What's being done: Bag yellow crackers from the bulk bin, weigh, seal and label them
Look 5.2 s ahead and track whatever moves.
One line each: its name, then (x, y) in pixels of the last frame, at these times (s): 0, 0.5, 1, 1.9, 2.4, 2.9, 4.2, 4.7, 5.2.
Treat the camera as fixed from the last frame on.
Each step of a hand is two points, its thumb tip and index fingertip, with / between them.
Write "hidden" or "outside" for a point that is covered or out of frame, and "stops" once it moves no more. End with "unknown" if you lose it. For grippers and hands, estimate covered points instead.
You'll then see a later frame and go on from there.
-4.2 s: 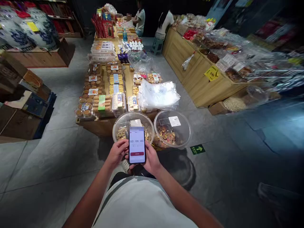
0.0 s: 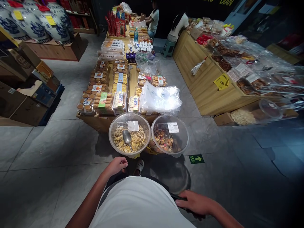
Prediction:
clear plastic bag: hidden hidden hidden hidden hidden (158, 93) (130, 136) (125, 131) (89, 139)
left hand: (127, 163)/(127, 165) (123, 169)/(122, 172) unknown

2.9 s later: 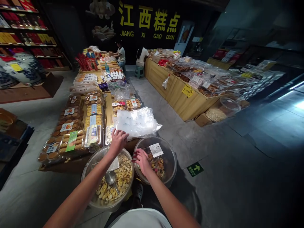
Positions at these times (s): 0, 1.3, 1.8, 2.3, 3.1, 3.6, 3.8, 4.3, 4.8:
clear plastic bag: (127, 124) (98, 193) (88, 191) outside (58, 214) (52, 211) (55, 210) (67, 210) (71, 202)
clear round bin lid: (108, 177) (108, 177) (108, 177) (108, 177) (111, 171) (103, 168) (99, 154) (101, 143) (102, 144)
left hand: (126, 138)/(130, 136) (95, 194)/(90, 198) (64, 193)/(64, 195) outside (41, 214)/(43, 216) (30, 219)/(33, 220) (36, 217)/(39, 218) (50, 212)/(53, 214) (55, 207)/(57, 208)
right hand: (140, 150)/(137, 152) (95, 193)/(100, 192) (109, 176)/(111, 178) (71, 199)/(77, 200) (113, 205)/(115, 210) (103, 180)/(105, 186) (96, 145)/(99, 153) (96, 123)/(97, 131) (93, 131)/(94, 134)

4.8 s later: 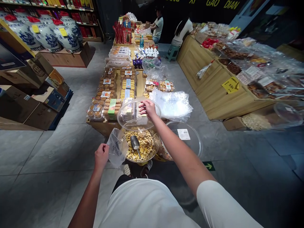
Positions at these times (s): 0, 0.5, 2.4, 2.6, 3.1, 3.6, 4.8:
clear plastic bag: (117, 148) (120, 146) (119, 147) (117, 149) (114, 147) (114, 148) (122, 138)
metal scoop: (135, 144) (135, 144) (142, 149) (141, 150) (140, 150) (134, 153) (138, 138)
left hand: (108, 146)/(108, 148) (111, 144)/(111, 146) (110, 145)/(110, 148) (109, 146)/(108, 149) (105, 147)/(105, 148) (105, 148)/(106, 149) (115, 139)/(115, 140)
right hand: (142, 99)/(141, 102) (144, 113)/(142, 115) (145, 154)/(144, 152) (145, 154)/(144, 152) (144, 154)/(144, 154) (142, 154)/(143, 156) (146, 143)/(150, 146)

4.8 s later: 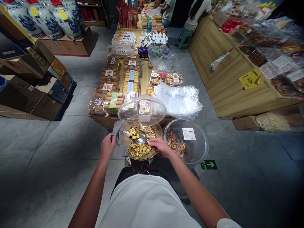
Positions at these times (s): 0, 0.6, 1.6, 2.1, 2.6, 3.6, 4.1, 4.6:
clear plastic bag: (122, 136) (121, 144) (116, 145) (115, 146) (112, 147) (114, 146) (110, 146) (109, 145)
metal scoop: (138, 137) (126, 138) (146, 146) (141, 151) (142, 151) (137, 151) (135, 151) hidden
left hand: (114, 136)/(115, 137) (112, 139)/(114, 140) (104, 143)/(105, 144) (104, 144)/(105, 145) (101, 146)/(102, 147) (102, 144)/(103, 146) (99, 146)/(100, 147) (97, 145)/(98, 146)
right hand: (147, 144)/(151, 147) (135, 146)/(135, 146) (149, 151)/(148, 147) (143, 155)/(142, 151) (145, 155)/(144, 151) (141, 153)/(141, 153) (141, 154)/(141, 154) unknown

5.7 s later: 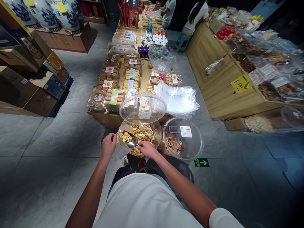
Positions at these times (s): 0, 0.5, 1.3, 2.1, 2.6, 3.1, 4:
clear plastic bag: (123, 141) (127, 138) (126, 140) (125, 147) (117, 147) (111, 144) (107, 145)
metal scoop: (129, 139) (131, 140) (145, 130) (147, 128) (148, 137) (140, 143) (132, 144)
left hand: (116, 136)/(117, 138) (118, 135)/(119, 137) (116, 138)/(118, 139) (112, 140)/(113, 143) (102, 141)/(103, 143) (95, 141)/(95, 141) (89, 142)/(89, 143)
right hand: (138, 147)/(139, 150) (141, 149)/(140, 148) (139, 141)/(143, 144) (140, 144)/(143, 146) (151, 143)/(152, 146) (142, 147)/(143, 147) (138, 143)/(141, 146)

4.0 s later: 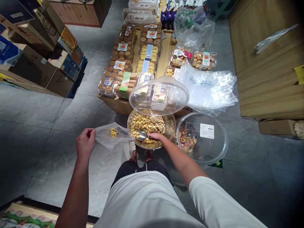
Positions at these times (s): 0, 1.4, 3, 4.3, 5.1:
clear plastic bag: (113, 135) (131, 144) (120, 145) (119, 135) (134, 141)
metal scoop: (140, 135) (136, 145) (152, 130) (147, 129) (147, 141)
left hand: (95, 131)/(95, 130) (118, 129)/(120, 131) (105, 136)/(107, 136) (103, 130)/(104, 128) (121, 129)/(123, 127)
right hand: (146, 135)/(150, 138) (152, 152)/(156, 156) (157, 136)/(157, 138) (154, 132)/(155, 137) (164, 149)/(167, 155)

